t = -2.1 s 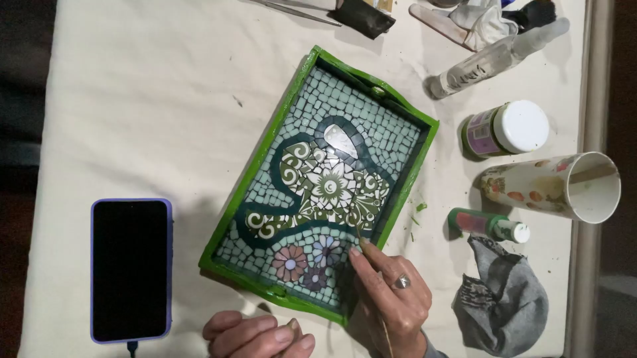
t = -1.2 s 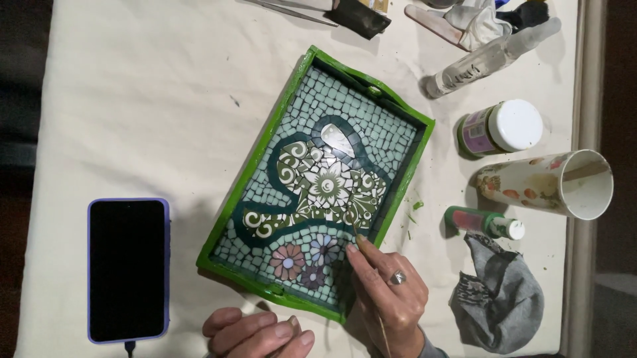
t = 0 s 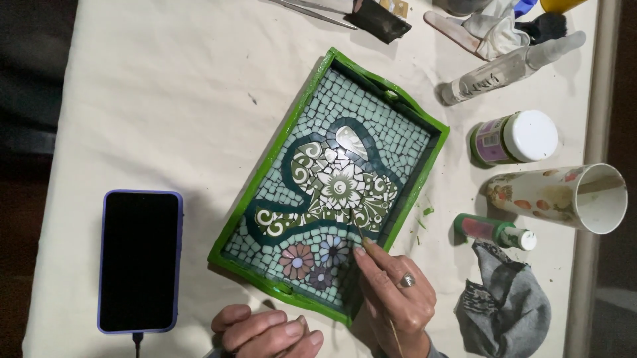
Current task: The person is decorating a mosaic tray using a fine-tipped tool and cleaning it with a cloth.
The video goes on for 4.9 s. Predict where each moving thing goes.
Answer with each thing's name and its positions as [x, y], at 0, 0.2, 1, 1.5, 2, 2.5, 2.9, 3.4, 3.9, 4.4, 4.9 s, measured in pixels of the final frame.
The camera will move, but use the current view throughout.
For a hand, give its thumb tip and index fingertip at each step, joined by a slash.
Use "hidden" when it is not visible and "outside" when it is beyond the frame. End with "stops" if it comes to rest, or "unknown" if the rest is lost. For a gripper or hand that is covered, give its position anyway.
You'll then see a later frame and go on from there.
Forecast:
thin wooden fine-tipped tool: [375, 278] [378, 278] [392, 278] [390, 280] [375, 277] [367, 282] [320, 282] [305, 283] stops
left hand: [320, 331]/[321, 336] [318, 323]/[322, 336] [321, 327]/[322, 335] [319, 331]/[322, 336] [319, 328]/[321, 337] [313, 336]/[314, 342] [301, 342]/[304, 344] [298, 346]/[301, 344] [299, 340]/[301, 343] stops
right hand: [359, 265]/[356, 252] [358, 269]/[358, 250] [368, 267]/[366, 250] [365, 275]/[366, 255] [354, 273]/[351, 254] [347, 276]/[346, 258] [307, 280]/[300, 265] [296, 280]/[287, 267] [296, 285]/[286, 270] stops

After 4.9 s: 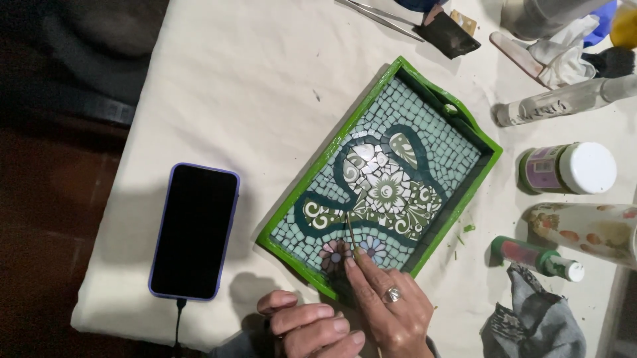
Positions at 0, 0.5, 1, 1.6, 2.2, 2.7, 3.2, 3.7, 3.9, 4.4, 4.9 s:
right hand: [353, 283]/[349, 264] [351, 286]/[348, 264] [348, 285]/[347, 264] [354, 283]/[348, 263] [355, 277]/[348, 261] [357, 283]/[351, 264] [357, 278]/[351, 260] [360, 270]/[351, 258] [359, 279]/[351, 260] stops

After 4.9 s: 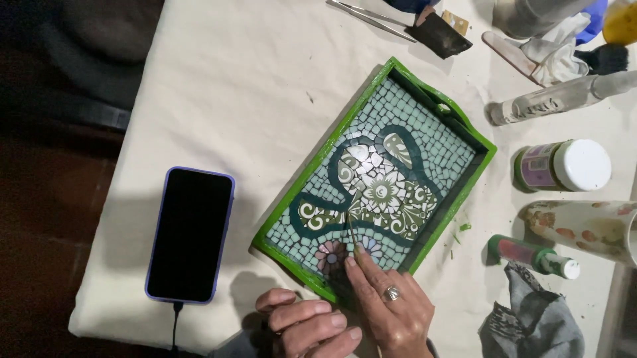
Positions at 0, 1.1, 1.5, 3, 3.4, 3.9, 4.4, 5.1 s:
thin wooden fine-tipped tool: [363, 282] [347, 282] [348, 280] [351, 282] [347, 287] stops
right hand: [357, 280]/[347, 262] [338, 273]/[330, 260] [340, 273]/[332, 261] [340, 277]/[332, 267] [338, 277]/[329, 265] [339, 280]/[328, 268] [340, 286]/[328, 266] [339, 286]/[329, 268]

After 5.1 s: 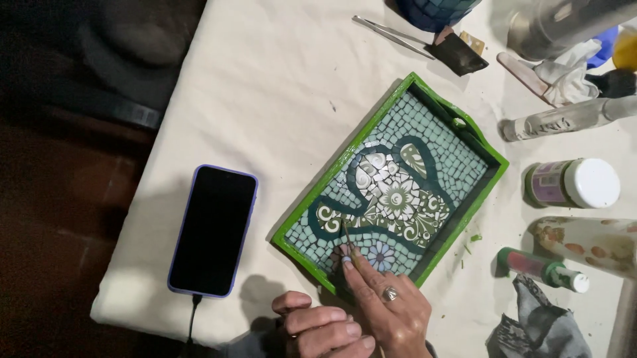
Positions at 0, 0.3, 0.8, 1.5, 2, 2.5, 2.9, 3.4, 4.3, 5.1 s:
thin wooden fine-tipped tool: [362, 287] [362, 286] [372, 303] [416, 331] [432, 320] [422, 319] [422, 320] [421, 320] [412, 330] [414, 328]
left hand: [370, 335]/[373, 341] [371, 336]/[373, 340] [371, 332]/[367, 346] [378, 318]/[388, 344] [371, 311]/[381, 338] [368, 308]/[382, 336] [373, 311]/[383, 335] [370, 311]/[381, 336] [368, 305]/[378, 333] [358, 303]/[370, 325]
right hand: [355, 287]/[346, 268] [353, 287]/[345, 266] [359, 301]/[353, 281] [404, 334]/[420, 340] [413, 306]/[431, 324] [406, 312]/[421, 324] [408, 307]/[421, 324] [407, 306]/[420, 320] [397, 322]/[411, 341] [403, 315]/[412, 336]

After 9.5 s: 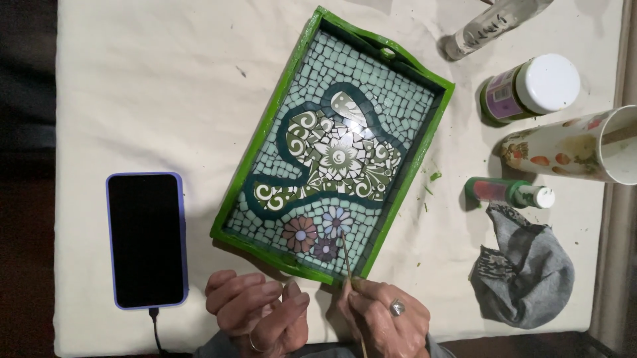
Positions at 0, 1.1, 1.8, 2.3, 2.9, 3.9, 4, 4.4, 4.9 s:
thin wooden fine-tipped tool: [354, 293] [357, 296] [357, 308] [357, 300] [361, 302] [345, 303] [345, 302] [343, 301] [343, 311]
left hand: [300, 283]/[302, 303] [298, 280]/[303, 304] [300, 279]/[303, 298] [299, 275]/[301, 298] [297, 278]/[300, 299] [282, 280]/[280, 298] [284, 280]/[282, 297] [285, 277]/[283, 298] [278, 278]/[264, 296]
right hand: [340, 286]/[353, 302] [339, 290]/[354, 302] [337, 312]/[356, 326] [338, 300]/[355, 309] [342, 300]/[362, 317] [327, 302]/[344, 314] [328, 300]/[344, 313] [328, 291]/[343, 310] [326, 318]/[346, 326]

